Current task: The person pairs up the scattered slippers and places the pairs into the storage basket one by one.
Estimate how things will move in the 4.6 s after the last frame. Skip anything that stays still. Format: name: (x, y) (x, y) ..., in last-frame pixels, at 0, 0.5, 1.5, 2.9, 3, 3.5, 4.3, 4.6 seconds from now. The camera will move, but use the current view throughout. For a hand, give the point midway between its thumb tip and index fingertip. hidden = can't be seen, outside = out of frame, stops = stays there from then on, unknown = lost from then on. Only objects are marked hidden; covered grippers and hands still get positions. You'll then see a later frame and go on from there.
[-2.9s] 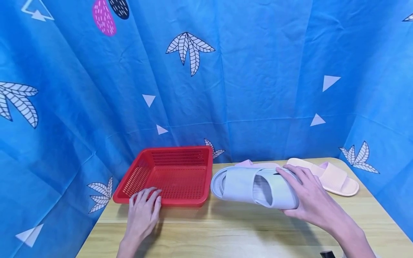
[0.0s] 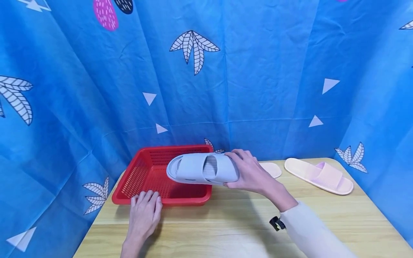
nested pair of gray slippers: (203, 168) (190, 169) (168, 173) (165, 187) stops
right hand: (222, 170) (208, 169) (182, 170) (177, 188) (177, 188) (178, 187) (175, 183) (179, 179)

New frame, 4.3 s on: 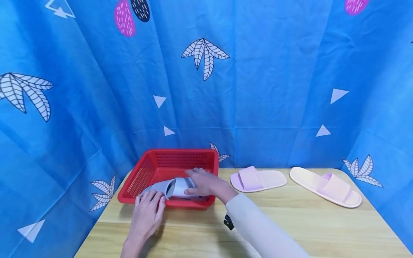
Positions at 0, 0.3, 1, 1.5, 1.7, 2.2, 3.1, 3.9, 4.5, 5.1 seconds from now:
left hand: (161, 198) (166, 193) (176, 177) (187, 175) (191, 175) (203, 175) (226, 170) (242, 168) (252, 167) (257, 166)
right hand: (182, 184) (185, 180) (197, 180) (211, 176) (219, 175) (236, 175) (263, 174) (285, 172) (300, 168) (316, 169)

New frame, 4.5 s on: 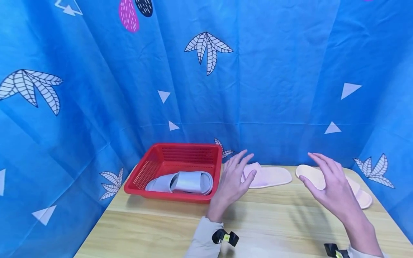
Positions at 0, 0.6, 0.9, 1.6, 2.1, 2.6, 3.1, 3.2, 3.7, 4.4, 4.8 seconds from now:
pink slipper: (323, 180) (323, 180) (323, 180) (339, 182) (347, 180) (347, 181) (347, 182) (348, 182) (350, 186) (342, 186) (336, 186)
left hand: (253, 165) (259, 165) (258, 165) (259, 168) (259, 170) (259, 172) (258, 174) (258, 174) (257, 180) stops
right hand: (303, 168) (321, 169) (325, 170) (330, 175) (334, 181) (333, 183) (335, 187) (336, 187) stops

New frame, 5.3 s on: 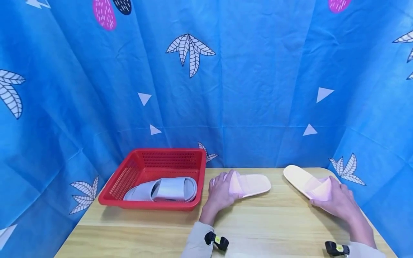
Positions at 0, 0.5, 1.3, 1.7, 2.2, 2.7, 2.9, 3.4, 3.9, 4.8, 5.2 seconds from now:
pink slipper: (242, 185) (242, 180) (246, 178) (245, 174) (241, 169) (232, 162) (228, 161) (225, 160) (227, 160) (232, 162) (235, 163)
pink slipper: (316, 188) (318, 183) (327, 175) (331, 172) (335, 168) (334, 164) (332, 164) (327, 163) (325, 164) (321, 167) (320, 169)
left hand: (235, 183) (235, 180) (237, 176) (236, 173) (232, 168) (222, 163) (218, 162) stops
right hand: (320, 188) (321, 184) (332, 177) (337, 174) (343, 172) (344, 169) (343, 169) (336, 169) (335, 170) (330, 174) (329, 174)

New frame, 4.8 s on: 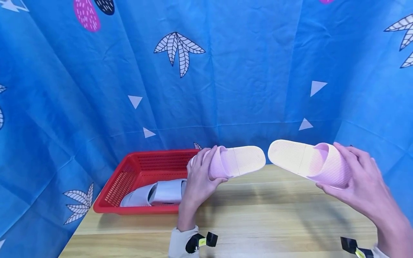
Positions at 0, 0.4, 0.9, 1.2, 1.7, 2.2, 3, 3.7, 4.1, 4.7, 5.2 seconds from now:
pink slipper: (228, 162) (231, 163) (233, 164) (233, 164) (234, 164) (235, 165) (237, 166) (239, 168) (242, 168) stops
pink slipper: (318, 163) (316, 164) (316, 166) (315, 166) (315, 166) (312, 167) (307, 169) (303, 171) (300, 171) (297, 173) (294, 173)
right hand: (326, 169) (325, 169) (326, 170) (325, 170) (324, 171) (322, 170) (317, 172) (311, 173) (309, 174) (305, 175) (301, 175)

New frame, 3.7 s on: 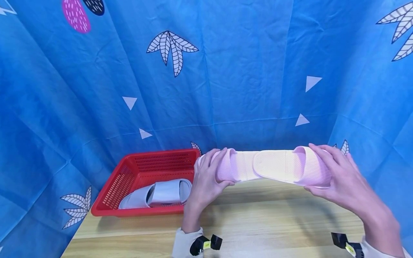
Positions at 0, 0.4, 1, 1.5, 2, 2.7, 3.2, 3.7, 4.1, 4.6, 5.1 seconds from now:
pink slipper: (236, 166) (238, 166) (241, 167) (240, 167) (240, 168) (241, 169) (244, 171) (245, 172) (247, 173) stops
pink slipper: (299, 166) (296, 167) (294, 168) (291, 169) (287, 169) (283, 171) (281, 172) (276, 173) (274, 173) (271, 174) (269, 175)
right hand: (307, 169) (305, 169) (301, 171) (297, 171) (294, 172) (290, 173) (287, 174) (285, 175) (284, 176) (279, 177) (275, 177)

